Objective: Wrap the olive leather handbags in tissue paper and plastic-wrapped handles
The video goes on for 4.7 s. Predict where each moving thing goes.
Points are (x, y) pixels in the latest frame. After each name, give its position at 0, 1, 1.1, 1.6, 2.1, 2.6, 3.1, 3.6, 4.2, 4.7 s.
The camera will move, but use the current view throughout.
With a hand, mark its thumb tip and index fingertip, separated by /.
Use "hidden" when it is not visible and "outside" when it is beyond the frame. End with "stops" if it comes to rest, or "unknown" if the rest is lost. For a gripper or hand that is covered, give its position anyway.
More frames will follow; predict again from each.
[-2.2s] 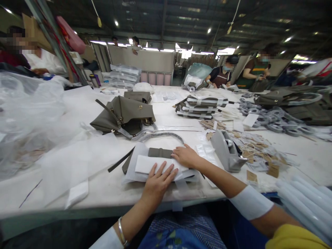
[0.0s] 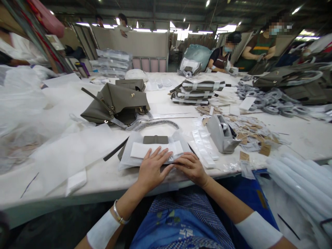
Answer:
white tissue paper strip: (173, 159) (176, 156) (176, 156) (175, 170) (174, 180) (178, 186) (174, 154) stops
left hand: (171, 166)/(173, 153) (175, 165)/(175, 154) (173, 163)/(175, 154) (171, 163)/(175, 155) (172, 163)/(175, 154) (170, 162)/(175, 154) (168, 162)/(172, 157) stops
right hand: (178, 167)/(172, 166) (179, 162)/(174, 158) (179, 161)/(174, 157) (183, 179)/(176, 174) (178, 186)/(170, 186) (185, 192)/(172, 193) (173, 146)/(172, 147) (170, 146)/(172, 146) (231, 125)/(229, 127) (231, 124)/(229, 126)

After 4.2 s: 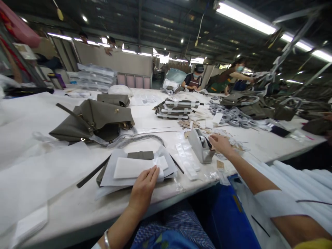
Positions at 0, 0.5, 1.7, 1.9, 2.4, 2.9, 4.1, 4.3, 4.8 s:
right hand: (207, 138)/(205, 139) (207, 137)/(206, 139) (185, 172)/(183, 172) (164, 172)/(164, 170) (160, 167)/(158, 167) (157, 166)/(156, 162) (154, 159)/(152, 155) (155, 156)/(152, 153) (156, 164)/(149, 150)

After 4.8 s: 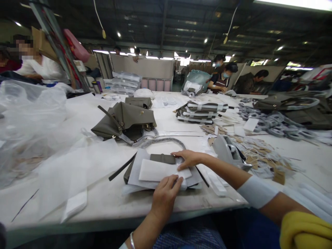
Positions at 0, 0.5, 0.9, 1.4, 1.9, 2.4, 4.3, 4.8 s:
olive handbag with white tissue and foam padding: (163, 170) (162, 170) (163, 170) (167, 162) (162, 157) (162, 154) (158, 150) (157, 148)
white tissue paper strip: (183, 176) (182, 177) (182, 171) (186, 160) (178, 149) (177, 146) (169, 140) (167, 139)
white tissue paper strip: hidden hidden hidden hidden hidden (216, 171) (174, 156) (177, 154)
left hand: (178, 186)/(183, 178) (176, 186)/(182, 178) (174, 190)/(180, 183) (150, 179)/(162, 169) (156, 179)/(156, 164) (151, 173)/(152, 160) (147, 170)/(141, 157) (146, 169)/(141, 157)
right hand: (178, 170)/(171, 154) (175, 161)/(170, 157) (180, 192)/(174, 174) (188, 182)/(184, 176) (177, 177)/(178, 168) (222, 187)/(221, 187) (172, 159)/(170, 157) (179, 143)/(172, 140)

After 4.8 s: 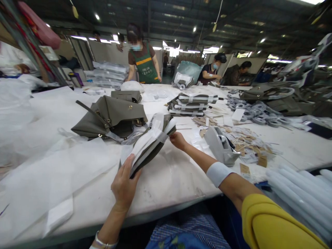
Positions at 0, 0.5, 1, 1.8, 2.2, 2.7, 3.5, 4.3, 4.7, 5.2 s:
olive handbag with white tissue and foam padding: (149, 144) (153, 145) (173, 165) (175, 168) (180, 165) (180, 164) (179, 169) (181, 163) stops
white tissue paper strip: (159, 133) (165, 132) (194, 161) (196, 162) (197, 162) (198, 159) hidden (198, 159) (199, 162) (201, 163)
white tissue paper strip: (170, 149) (170, 164) (181, 208) (179, 201) (176, 169) (173, 196) (173, 191) (174, 188) (176, 195) (177, 196)
left hand: (139, 167)/(132, 155) (142, 164)/(138, 152) (163, 183)/(169, 174) (167, 189)/(175, 179) (167, 189)/(172, 179) (163, 187)/(171, 177) (166, 190)/(173, 178) (168, 185)/(174, 175) (167, 184)/(174, 174) (174, 189)/(175, 172)
right hand: (172, 137)/(165, 135) (165, 189)/(165, 169) (180, 194)/(172, 188) (154, 141)/(153, 140) (172, 178)/(164, 176) (175, 178)/(171, 178) (160, 155)/(164, 159) (181, 188)/(170, 168) (178, 189)/(173, 191) (183, 192)/(176, 191)

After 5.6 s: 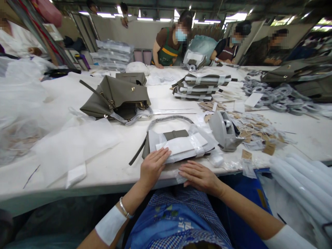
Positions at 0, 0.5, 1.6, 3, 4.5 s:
white tissue paper strip: (179, 177) (174, 175) (168, 167) (166, 154) (167, 154)
right hand: (185, 182)/(179, 173) (180, 184)/(170, 183) (178, 172)/(169, 174) (223, 123)/(222, 120) (238, 156)/(235, 154)

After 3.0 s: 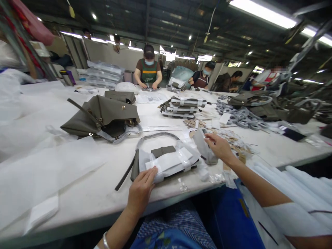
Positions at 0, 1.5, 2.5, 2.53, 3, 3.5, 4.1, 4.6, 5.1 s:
right hand: (205, 139)/(204, 136) (220, 168)/(218, 167) (157, 169)/(156, 168) (157, 169)/(156, 168) (156, 171)/(156, 168) (158, 169)/(156, 167) (156, 169)/(155, 163) (150, 156)/(151, 149) (153, 152)/(152, 151)

